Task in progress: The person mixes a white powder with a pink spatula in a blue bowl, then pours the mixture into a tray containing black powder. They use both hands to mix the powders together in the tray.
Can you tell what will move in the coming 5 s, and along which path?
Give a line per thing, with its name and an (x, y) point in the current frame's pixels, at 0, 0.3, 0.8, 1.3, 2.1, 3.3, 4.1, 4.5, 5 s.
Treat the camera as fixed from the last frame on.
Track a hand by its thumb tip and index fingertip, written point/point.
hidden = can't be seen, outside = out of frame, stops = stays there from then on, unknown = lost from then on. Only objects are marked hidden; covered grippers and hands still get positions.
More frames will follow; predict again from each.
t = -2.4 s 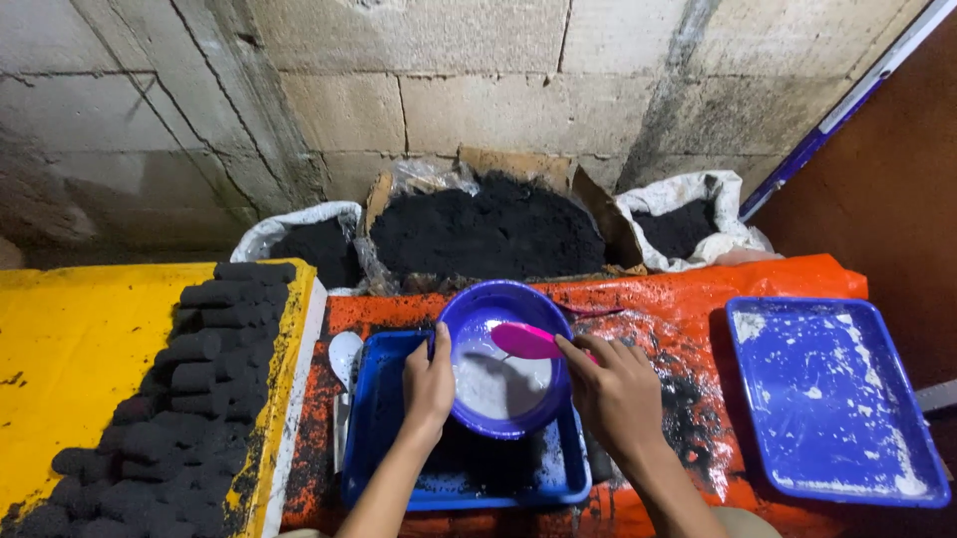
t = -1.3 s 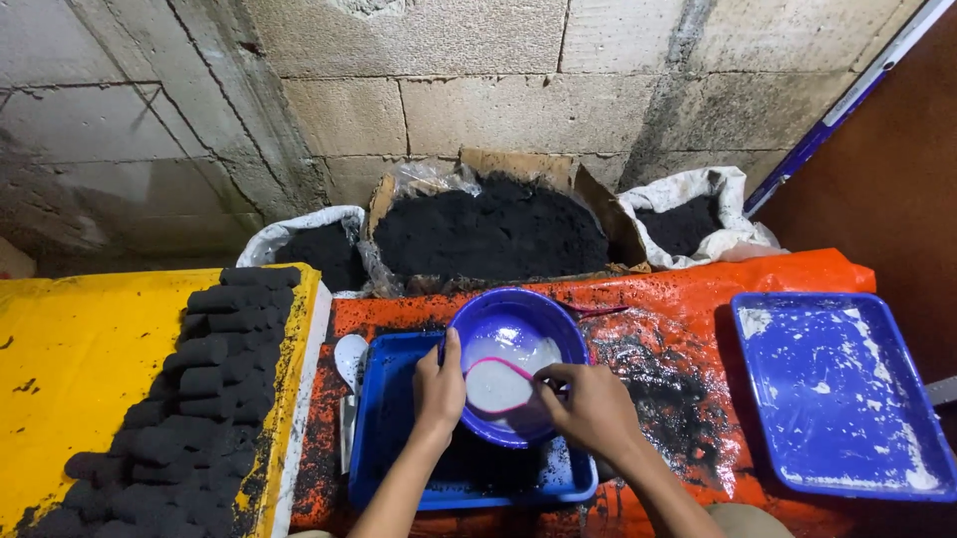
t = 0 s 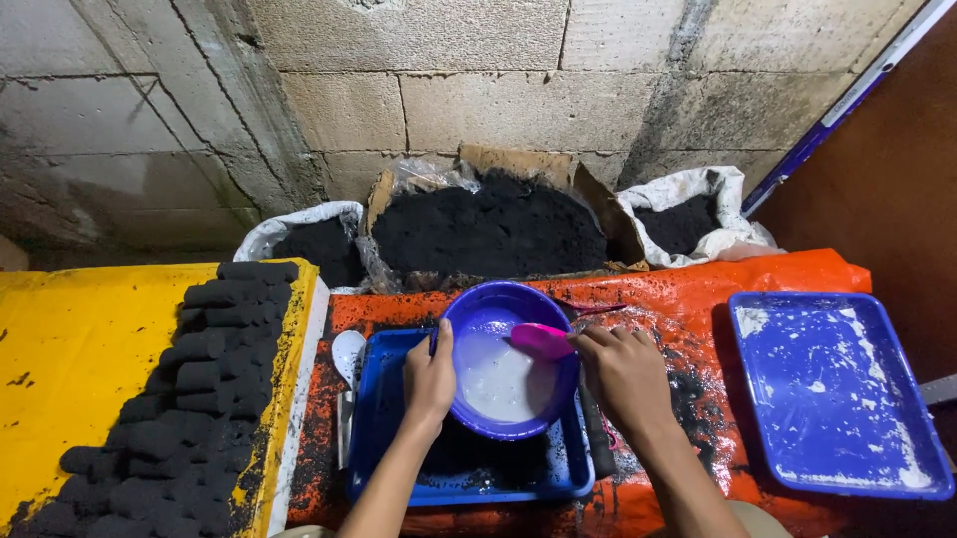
round blue plastic bowl: (505, 360) (505, 356) (523, 364) (635, 382) (682, 389) (671, 403) stops
pink plastic spoon: (559, 344) (543, 371) (538, 380) (667, 379) (727, 371) (685, 391) (531, 383) (530, 380) (688, 377)
left hand: (444, 323)/(467, 352) (439, 322)/(457, 362) (459, 334)/(470, 344) (577, 357)/(567, 369) (641, 349)/(637, 356) (545, 374)/(541, 383) (418, 399)/(402, 405) (422, 398)/(406, 403) (490, 393)/(488, 379)
right hand: (583, 353)/(572, 350) (566, 360)/(543, 378) (550, 379)/(550, 370) (687, 379)/(677, 373) (743, 365)/(746, 371) (700, 396)/(690, 387) (550, 383)/(536, 376) (555, 387)/(539, 373) (712, 383)/(707, 374)

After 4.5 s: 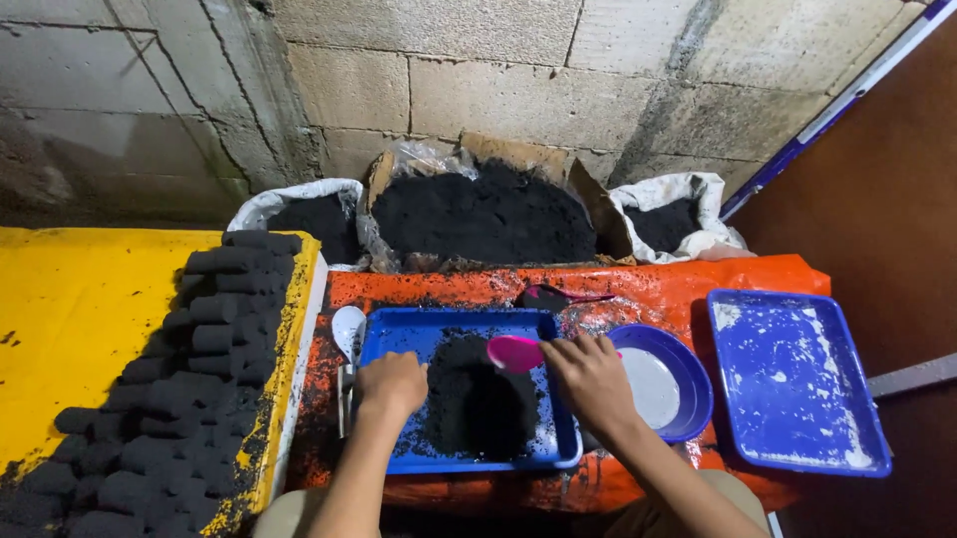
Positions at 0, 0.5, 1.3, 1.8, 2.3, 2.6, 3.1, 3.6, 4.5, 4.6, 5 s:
round blue plastic bowl: (652, 383) (652, 383) (652, 383) (652, 383) (652, 383) (652, 383) (652, 383) (652, 383) (659, 389) (658, 390) (665, 397)
pink plastic spoon: (532, 353) (669, 360) (661, 398) (655, 363) (543, 360) (531, 351) (668, 360) (703, 366) (700, 397) (694, 405) (671, 403)
left hand: (425, 368)/(408, 373) (491, 366)/(487, 354) (493, 353)/(481, 344) (462, 350)/(455, 349) (444, 361)/(435, 362) (442, 359)/(433, 360) (574, 377)/(562, 377) (604, 356)/(597, 349) (617, 360)/(616, 351) (617, 361)/(614, 353) (635, 370)/(626, 369)
right hand: (556, 360)/(542, 347) (690, 365)/(686, 357) (665, 395)/(657, 386) (666, 362)/(659, 354) (559, 360)/(553, 356) (545, 347)/(541, 344) (682, 370)/(678, 369) (726, 374)/(719, 362) (722, 402)/(714, 404) (713, 408)/(705, 410) (685, 403)/(676, 396)

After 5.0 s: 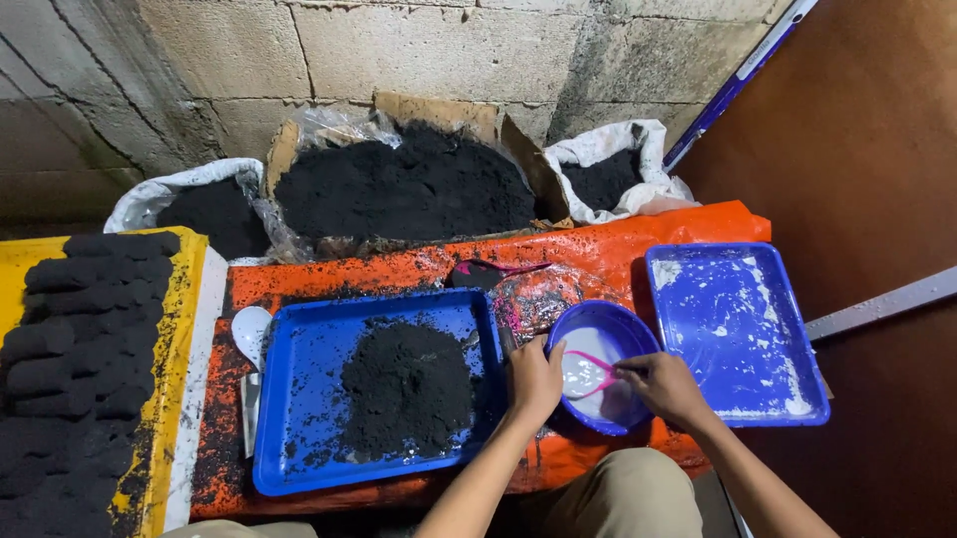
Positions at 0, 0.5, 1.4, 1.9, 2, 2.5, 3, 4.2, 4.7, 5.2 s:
pink plastic spoon: (606, 374) (602, 358) (466, 347) (430, 363) (443, 359) (620, 362) stops
left hand: (564, 344)/(557, 344) (546, 358)/(552, 389) (228, 353)/(288, 338) (231, 365)/(291, 359) (242, 380)/(293, 377) (329, 386)/(329, 381) (372, 336)/(354, 323) (353, 344)/(348, 338) (389, 375)/(393, 346) (331, 329)/(334, 332)
right hand: (620, 373)/(612, 365) (617, 359)/(610, 356) (470, 351)/(470, 343) (457, 379)/(435, 363) (467, 380)/(448, 358) (643, 375)/(636, 365) (425, 334)/(443, 305) (440, 353)/(426, 344) (448, 360)/(435, 338) (353, 439)/(355, 358)

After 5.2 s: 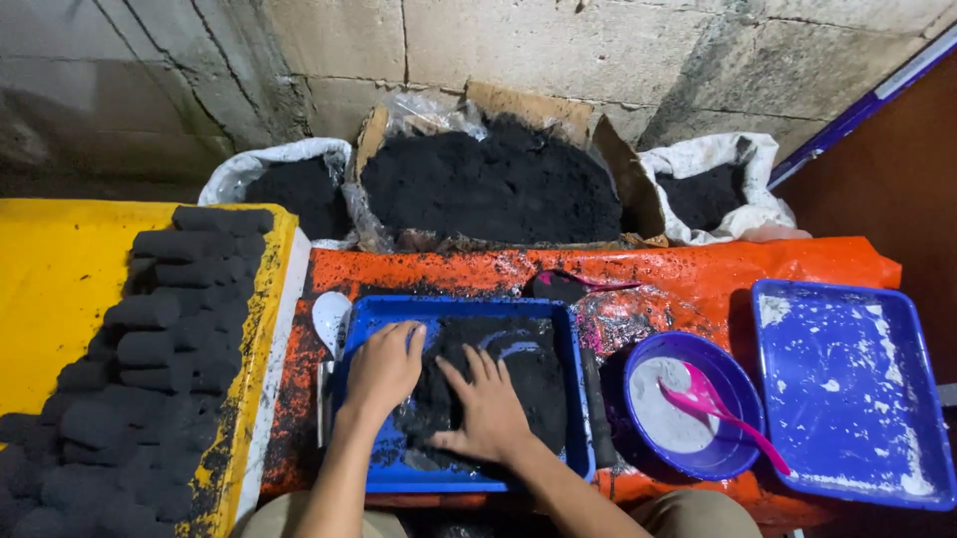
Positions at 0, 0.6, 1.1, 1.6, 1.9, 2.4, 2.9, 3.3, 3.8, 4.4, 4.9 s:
left hand: (422, 328)/(420, 330) (415, 323)/(412, 321) (444, 392)/(414, 357) (494, 453)/(455, 354) (486, 400)/(477, 336) (448, 337)/(465, 345) (412, 323)/(418, 321) (433, 349)/(441, 355) (446, 361)/(451, 343) (484, 397)/(484, 362) (479, 363)/(472, 374)
right hand: (431, 446)/(438, 360) (397, 451)/(384, 408) (483, 445)/(485, 378) (519, 376)/(512, 354) (500, 369)/(497, 342) (445, 427)/(464, 353) (413, 450)/(398, 432) (450, 412)/(445, 398) (485, 412)/(471, 401) (504, 390)/(496, 373) (519, 366)/(514, 363)

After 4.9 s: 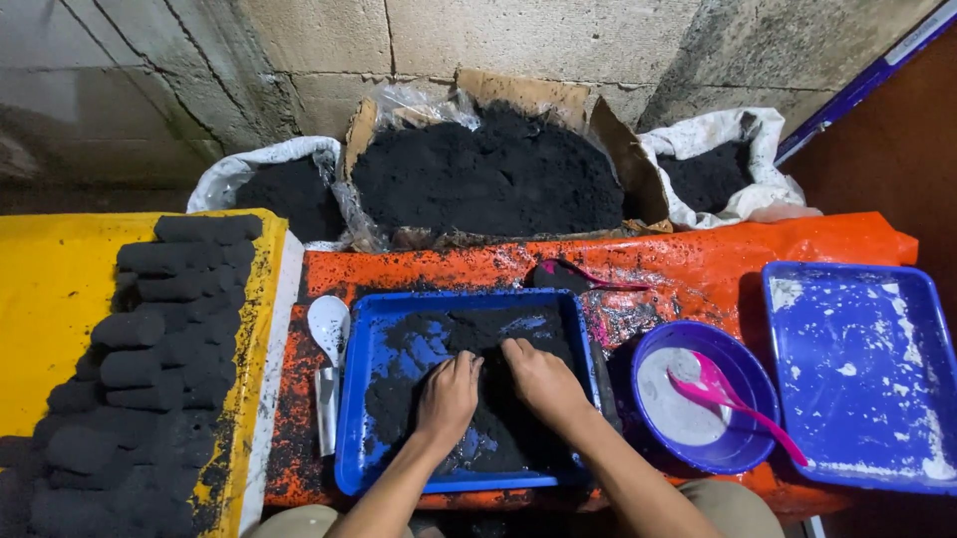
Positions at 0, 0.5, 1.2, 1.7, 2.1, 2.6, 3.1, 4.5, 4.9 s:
small heap of black powder: (486, 392) (485, 394) (478, 392) (480, 393) (477, 392) (477, 391) (478, 392) (474, 399) (466, 398)
left hand: (479, 364)/(472, 375) (474, 324)/(469, 352) (471, 328)/(468, 322) (476, 337)/(468, 342) (461, 336)/(463, 343) (482, 322)/(449, 371) (476, 330)/(466, 338) (466, 431)/(476, 380) (448, 409)/(464, 363)
right hand: (519, 365)/(514, 362) (518, 380)/(507, 358) (500, 360)/(504, 361) (499, 343)/(519, 354) (513, 363)/(501, 348) (498, 348)/(506, 347) (499, 351)/(511, 358) (490, 427)/(479, 381) (464, 468)/(464, 376)

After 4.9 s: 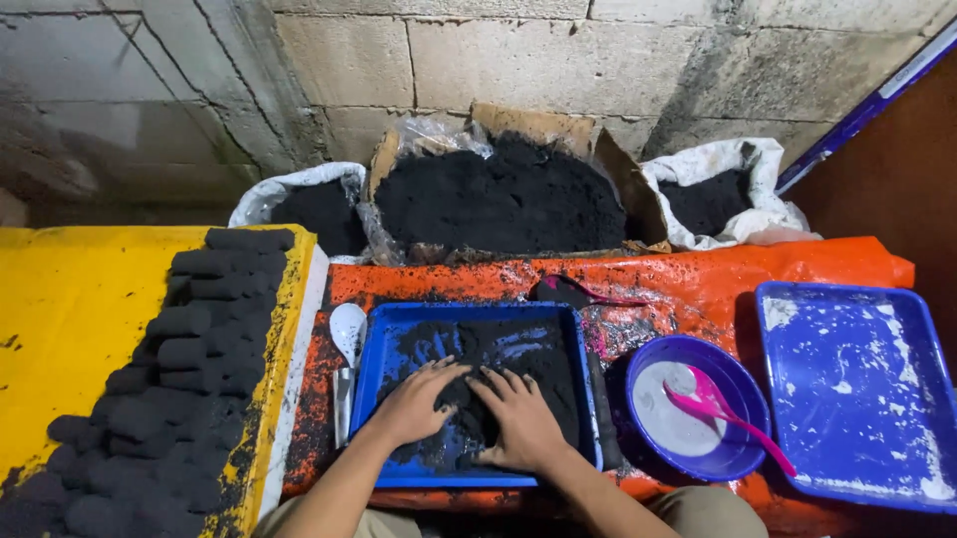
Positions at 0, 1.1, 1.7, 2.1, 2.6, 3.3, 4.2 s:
left hand: (454, 409)/(470, 366) (479, 396)/(470, 353) (458, 397)/(466, 383) (467, 354)/(458, 376) (467, 337)/(475, 337) (455, 324)/(461, 321) (464, 344)/(459, 321)
right hand: (469, 464)/(470, 378) (485, 439)/(475, 400) (495, 388)/(504, 380) (500, 372)/(504, 369) (527, 366)/(518, 360) (512, 348)/(518, 345) (532, 356)/(517, 337)

